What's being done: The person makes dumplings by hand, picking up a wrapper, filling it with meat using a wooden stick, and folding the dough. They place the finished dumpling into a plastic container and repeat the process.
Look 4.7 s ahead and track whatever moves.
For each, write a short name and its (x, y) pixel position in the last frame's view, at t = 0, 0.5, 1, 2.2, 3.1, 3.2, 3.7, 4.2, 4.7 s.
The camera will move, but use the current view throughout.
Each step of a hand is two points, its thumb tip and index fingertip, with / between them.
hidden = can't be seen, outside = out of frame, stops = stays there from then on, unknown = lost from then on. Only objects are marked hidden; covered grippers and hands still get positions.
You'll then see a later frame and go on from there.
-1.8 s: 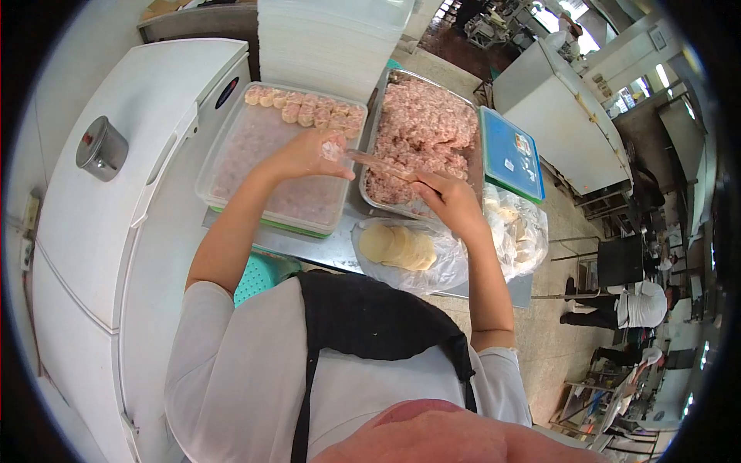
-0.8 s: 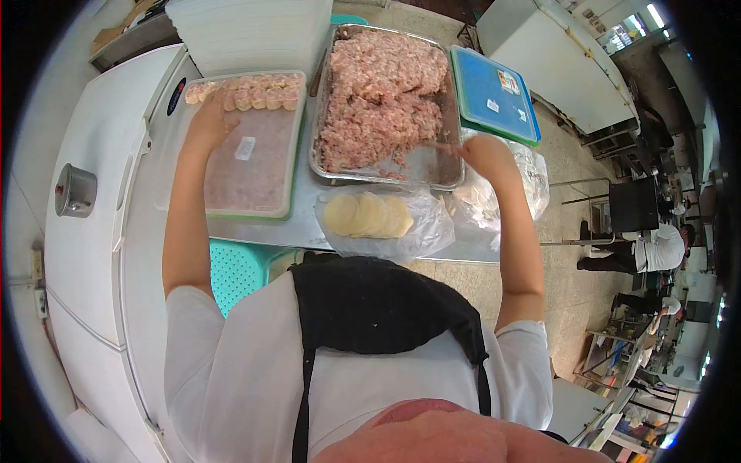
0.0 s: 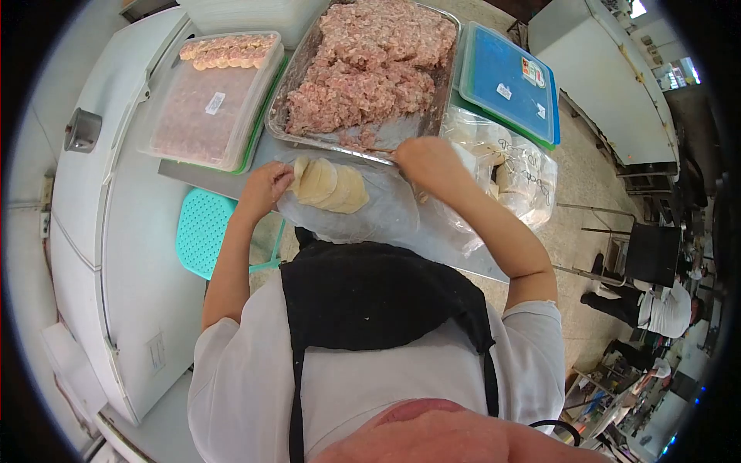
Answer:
wooden filling stick: (373, 150) (406, 139) (361, 148) (308, 130) (317, 132) (321, 131) (334, 100) (357, 100) (368, 110)
dumpling wrapper / meat dumpling: (300, 174) (314, 173) (291, 159) (292, 150) (205, 105) (216, 98) (292, 85) (319, 83) (340, 100)
left hand: (293, 176)/(290, 171) (311, 173)/(308, 165) (283, 157)/(282, 149) (288, 146)/(292, 147) (193, 86)/(213, 77) (202, 80)/(222, 71) (256, 57)/(303, 52) (284, 48)/(323, 51) (363, 121)/(373, 92)
right hand: (408, 156)/(411, 156) (431, 142)/(438, 145) (380, 153)/(396, 157) (312, 134)/(318, 145) (321, 132)/(339, 139) (325, 126)/(334, 139) (366, 120)/(370, 104) (400, 117)/(396, 102) (417, 133)/(411, 120)

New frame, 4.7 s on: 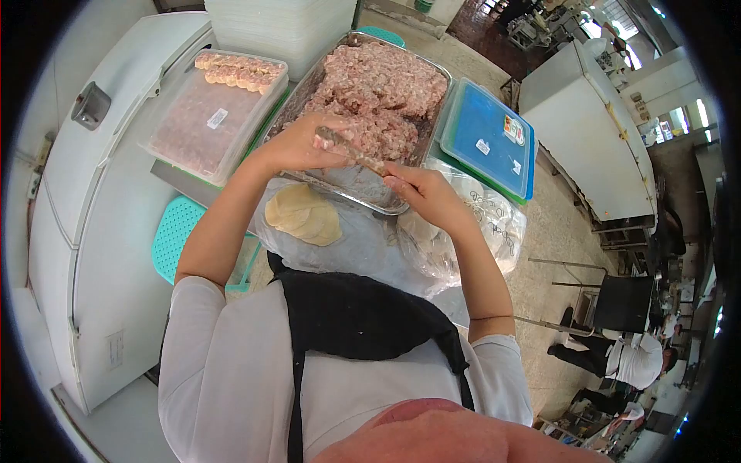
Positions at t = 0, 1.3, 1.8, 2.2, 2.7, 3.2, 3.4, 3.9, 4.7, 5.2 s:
wooden filling stick: (352, 152) (308, 132) (278, 135) (319, 160) (327, 168) (305, 161) (307, 167) (304, 167) (302, 158) (309, 159)
dumpling wrapper / meat dumpling: (329, 139) (265, 118) (195, 100) (202, 73) stops
dumpling wrapper / meat dumpling: hidden hidden hidden hidden hidden hidden (307, 203) (295, 191) (267, 198) (264, 190)
left hand: (346, 161)/(359, 136) (273, 139)/(282, 115) (199, 112)/(205, 97) (201, 73)/(196, 50) (206, 80)/(207, 53) (304, 201)/(311, 188) (299, 197)/(300, 189) (287, 188)/(287, 181) (264, 186)/(273, 182) (263, 179)/(280, 177)
right hand: (392, 177)/(389, 165) (335, 143)/(342, 130) (285, 151)/(296, 137) (315, 181)/(325, 175) (334, 168)/(351, 174) (315, 157)/(324, 161) (313, 164)/(328, 173) (312, 168)/(322, 171) (307, 156)/(320, 170) (315, 158)/(325, 175)

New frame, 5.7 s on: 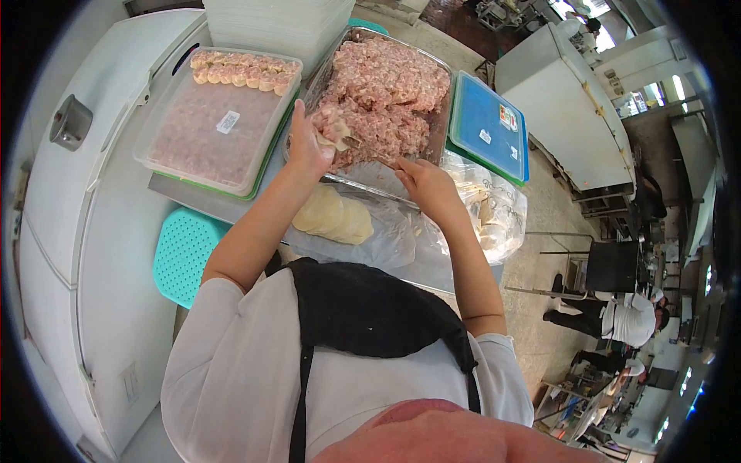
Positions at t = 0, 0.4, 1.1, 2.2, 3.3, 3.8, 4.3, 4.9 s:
wooden filling stick: (373, 153) (377, 146) (398, 176) (394, 150) (404, 149) (360, 140) (350, 158) (352, 165)
dumpling wrapper / meat dumpling: (331, 128) (346, 134) (376, 163) (364, 141) (342, 130) (203, 95) (191, 72) (189, 72)
left hand: (300, 96)/(338, 99) (323, 96)/(349, 105) (384, 179)/(395, 156) (377, 154)/(366, 127) (357, 149)/(355, 118) (210, 108)/(206, 89) (192, 69)/(191, 57) (182, 79)/(186, 61)
right hand: (394, 166)/(395, 154) (410, 171)/(409, 156) (423, 186)/(412, 173) (423, 167)/(420, 150) (428, 158)/(426, 148) (368, 157)/(373, 146) (353, 177)/(354, 168) (353, 186)/(354, 179)

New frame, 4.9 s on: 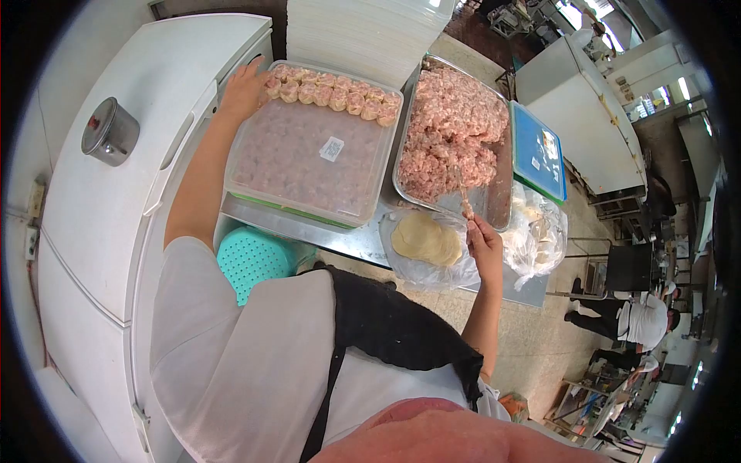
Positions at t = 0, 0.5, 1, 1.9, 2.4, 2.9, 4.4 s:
wooden filling stick: (465, 201) (467, 202) (474, 201) (477, 204) (450, 186) (449, 193) (529, 190)
dumpling wrapper / meat dumpling: hidden hidden hidden (418, 232) (418, 226) (424, 222) (479, 160)
left hand: (263, 94)/(268, 74) (269, 96)/(275, 68) (315, 97)/(323, 76) (435, 228)/(432, 224) (427, 223)/(430, 212) (433, 226)/(437, 219) (513, 171)/(501, 148)
right hand: (470, 221)/(465, 213) (471, 221)/(467, 214) (489, 212)/(494, 210) (492, 205)/(492, 206) (467, 194)/(468, 195) (459, 195)/(464, 197) (541, 208)/(531, 198)

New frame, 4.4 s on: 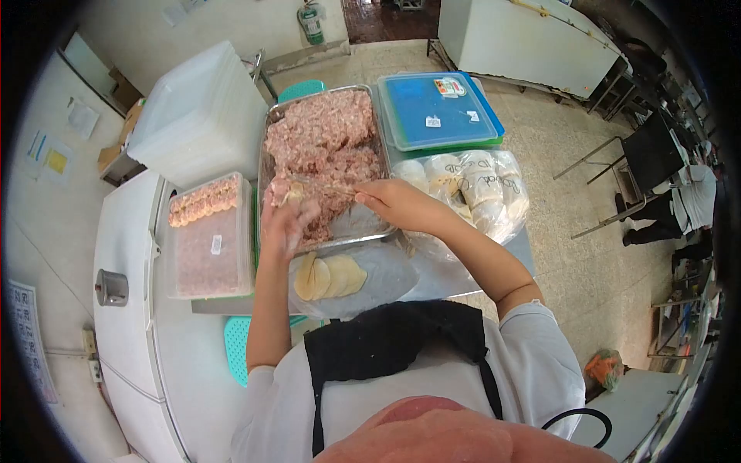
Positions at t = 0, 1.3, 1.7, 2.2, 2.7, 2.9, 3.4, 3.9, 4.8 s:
wooden filling stick: (333, 189) (313, 212) (307, 203) (227, 239) (312, 235) (327, 233) (339, 226) (332, 220) (321, 237)
dumpling wrapper / meat dumpling: (288, 192) (290, 211) (260, 210) (219, 226) (231, 216) (230, 215) stops
dumpling wrapper / meat dumpling: (306, 277) (306, 277) (306, 277) (306, 277) (306, 277) (306, 277) (306, 277) (307, 273) (267, 265)
left hand: (287, 192)/(285, 172) (306, 213)/(298, 187) (273, 221)/(267, 194) (228, 242)/(226, 218) (233, 223)/(221, 198) (235, 215)/(218, 189) (230, 211)/(218, 189) (298, 264)/(297, 259) (249, 263)/(252, 252)
right hand: (359, 197)/(356, 190) (349, 213)/(339, 204) (330, 206)/(330, 195) (251, 249)/(251, 232) (325, 255)/(333, 244) (342, 254)/(350, 242) (359, 223)/(371, 226) (347, 211)/(353, 210) (333, 232)/(346, 229)

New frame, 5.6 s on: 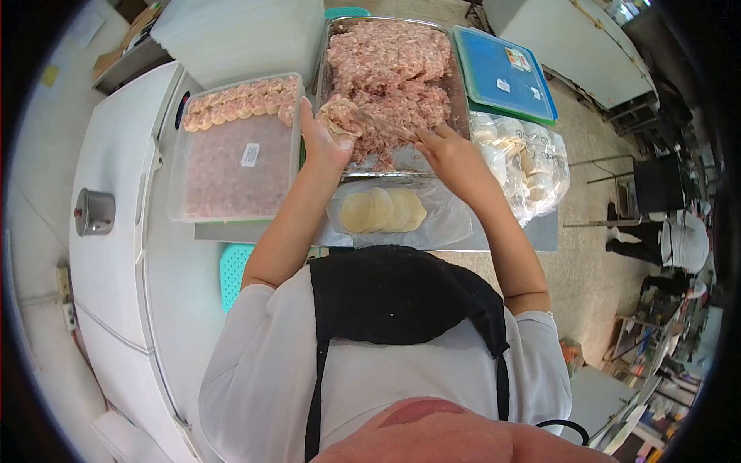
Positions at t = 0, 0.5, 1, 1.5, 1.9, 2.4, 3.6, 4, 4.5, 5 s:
wooden filling stick: (387, 127) (412, 108) (418, 138) (436, 129) (432, 144) (416, 138) (425, 145) (421, 159) (419, 139) (392, 167)
dumpling wrapper / meat dumpling: (339, 118) (355, 100) (390, 131) (390, 131) (402, 141) (359, 140) (273, 120) stops
round dumpling wrapper: (358, 212) (358, 212) (358, 212) (358, 212) (358, 212) (358, 212) (358, 212) (358, 211) (358, 202) (369, 198)
left hand: (302, 93)/(341, 88) (326, 76)/(353, 77) (410, 146)/(413, 126) (413, 135)/(392, 115) (427, 151)/(420, 131) (386, 154)/(382, 126) (278, 133)/(269, 103) (362, 210)/(359, 201) (360, 200)/(358, 197) (364, 196)/(359, 187)
right hand: (421, 147)/(422, 133) (436, 131)/(434, 117) (457, 150)/(445, 138) (458, 132)/(454, 124) (470, 151)/(456, 139) (453, 154)/(446, 136) (443, 142)/(461, 147) (450, 149)/(455, 148) (436, 134)/(439, 134) (411, 167)/(419, 167)

